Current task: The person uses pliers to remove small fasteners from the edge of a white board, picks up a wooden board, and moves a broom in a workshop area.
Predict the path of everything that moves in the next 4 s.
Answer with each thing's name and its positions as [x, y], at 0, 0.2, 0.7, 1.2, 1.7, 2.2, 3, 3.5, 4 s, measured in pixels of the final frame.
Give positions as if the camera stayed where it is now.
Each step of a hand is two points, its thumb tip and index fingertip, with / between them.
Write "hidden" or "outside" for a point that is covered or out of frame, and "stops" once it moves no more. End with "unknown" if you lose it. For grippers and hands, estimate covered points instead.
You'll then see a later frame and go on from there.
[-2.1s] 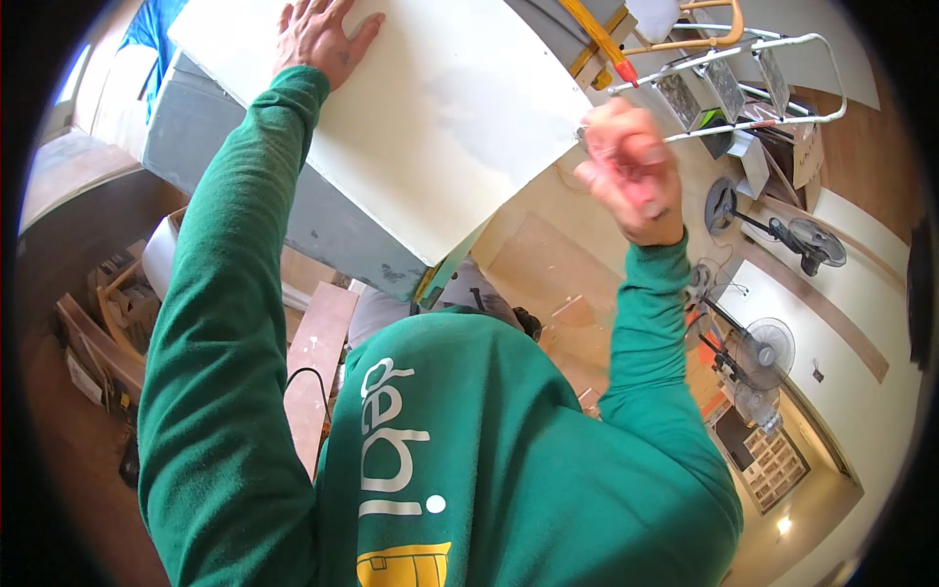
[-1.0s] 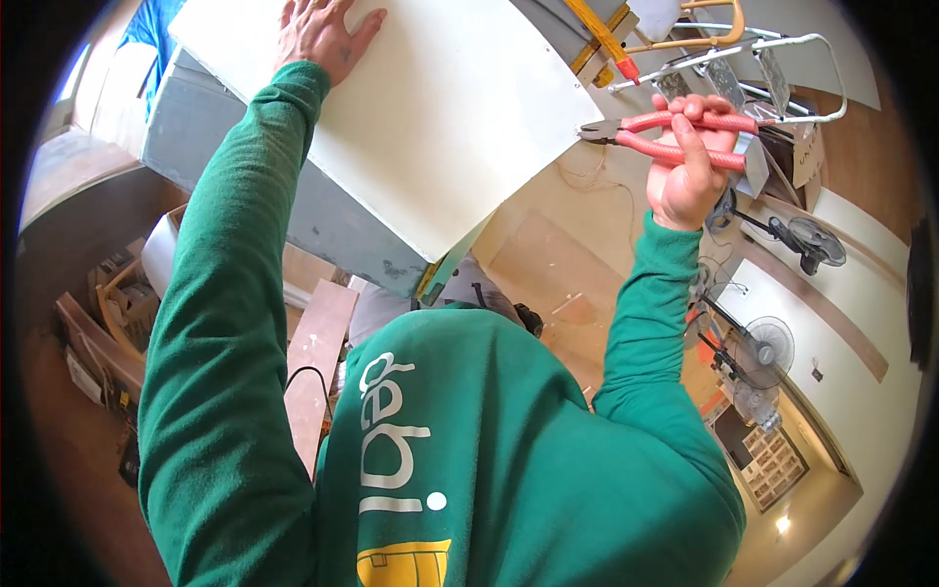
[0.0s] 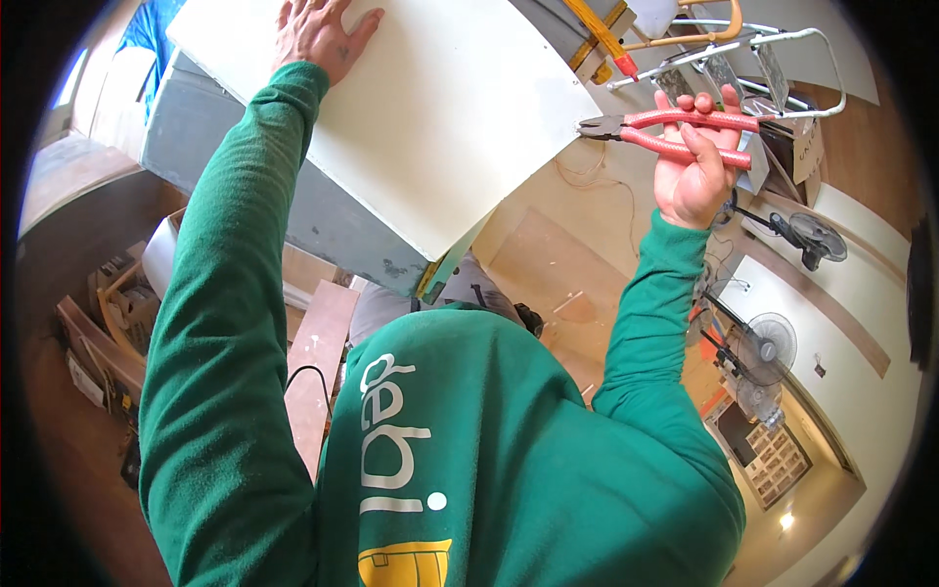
red-handled cutting pliers: [663, 135] [667, 146] [665, 149] [671, 124] [667, 135] [664, 151] [661, 159] [652, 125] [651, 150]
right hand: [689, 130]/[723, 89] [686, 152]/[735, 109] [686, 136]/[716, 120] [691, 117]/[717, 65] [692, 131]/[739, 94] [679, 128]/[707, 113] [686, 136]/[721, 135] [645, 127]/[677, 81] [630, 123]/[665, 111]

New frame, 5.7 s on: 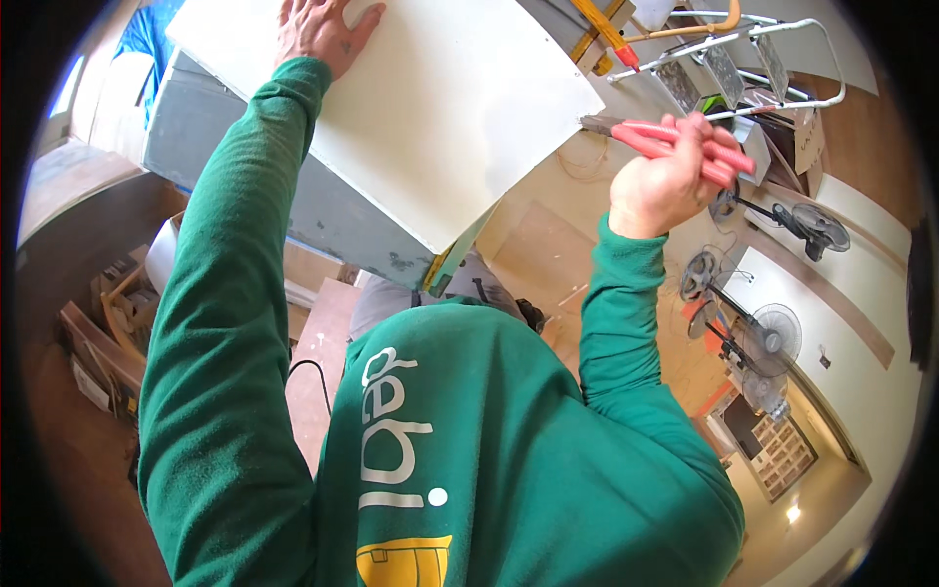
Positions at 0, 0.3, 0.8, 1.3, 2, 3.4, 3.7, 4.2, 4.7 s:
red-handled cutting pliers: [663, 144] [648, 113] [664, 145] [705, 154] [592, 260] [729, 171] [696, 153] [658, 156] [641, 146]
right hand: [679, 113]/[704, 113] [641, 119]/[663, 71] [671, 119]/[708, 114] [742, 148]/[761, 119] [587, 254]/[590, 242] [762, 174]/[756, 142] [753, 170]/[755, 134] [727, 179]/[737, 149] [712, 177]/[712, 142]

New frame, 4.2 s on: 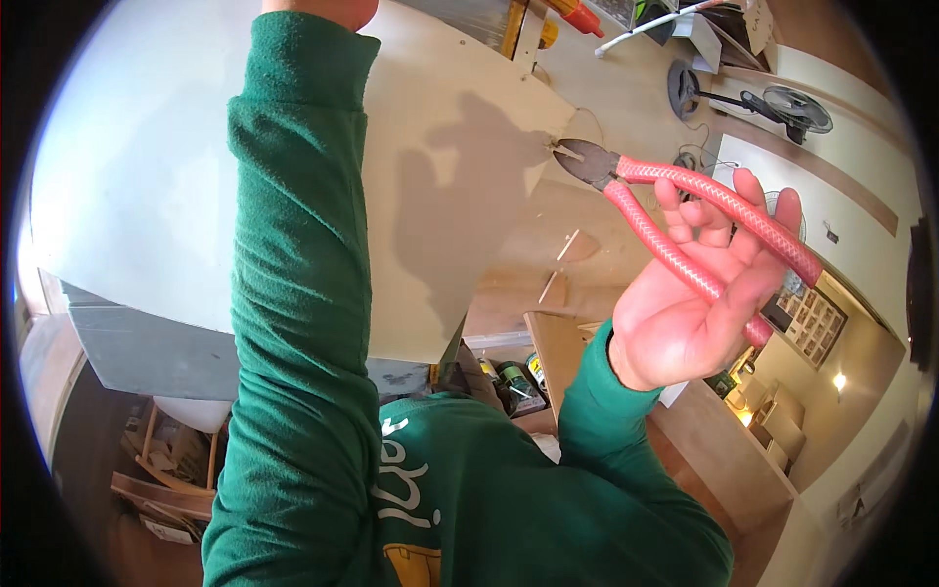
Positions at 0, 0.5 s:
red-handled cutting pliers: [681, 223] [659, 226]
right hand: [782, 289]/[783, 191] [766, 293]/[766, 225]

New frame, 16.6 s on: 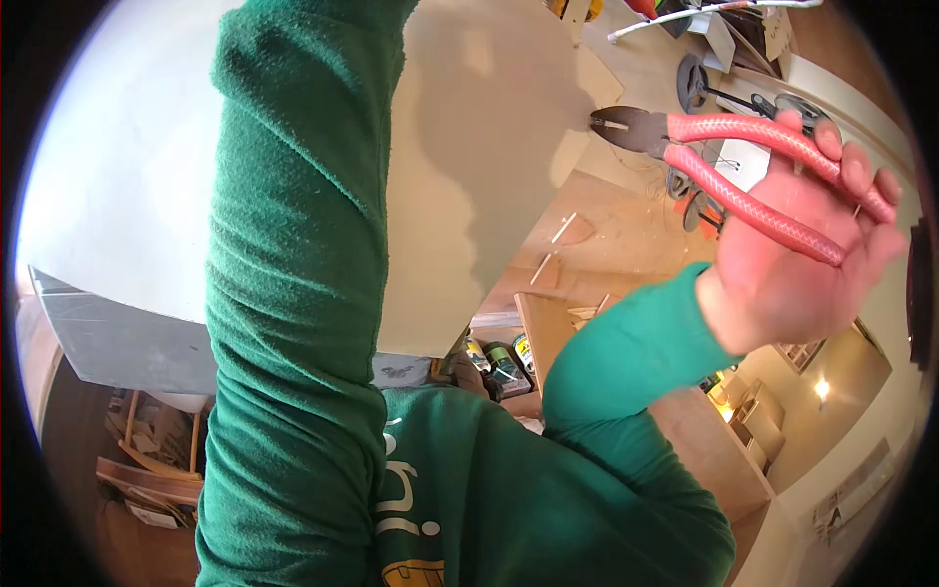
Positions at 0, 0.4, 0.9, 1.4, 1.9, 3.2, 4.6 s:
red-handled cutting pliers: [737, 169] [772, 218] [571, 276] [540, 307] [557, 271] [558, 284] [623, 329]
right hand: [889, 265]/[879, 210] [884, 368]/[902, 342] [561, 268]/[550, 261] [532, 308]/[531, 308] [551, 278]/[551, 277] [549, 288]/[549, 287] [634, 312]/[620, 298]

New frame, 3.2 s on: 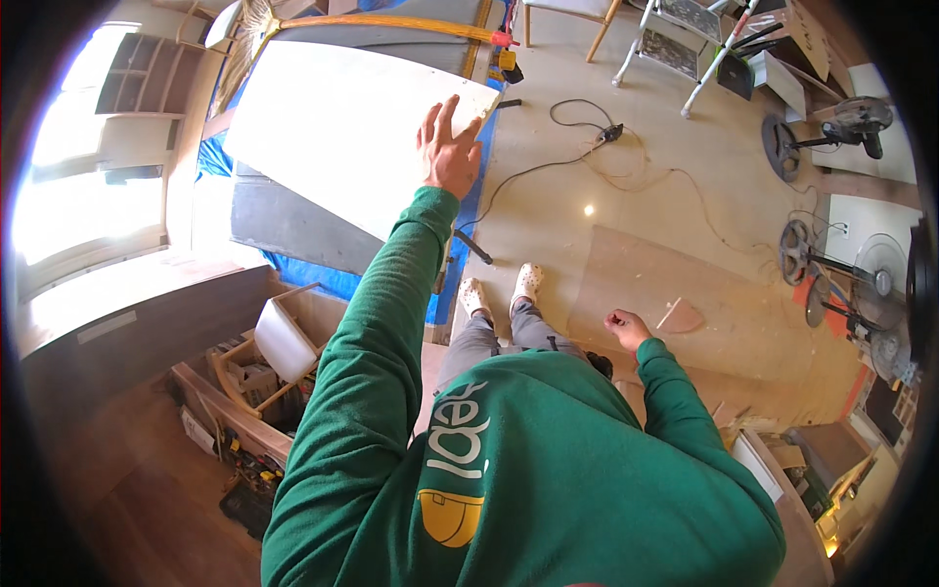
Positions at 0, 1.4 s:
red-handled cutting pliers: [615, 320] [597, 281]
left hand: [475, 150]/[481, 116] [533, 243]/[526, 236]
right hand: [604, 322]/[606, 324] [590, 250]/[585, 247]

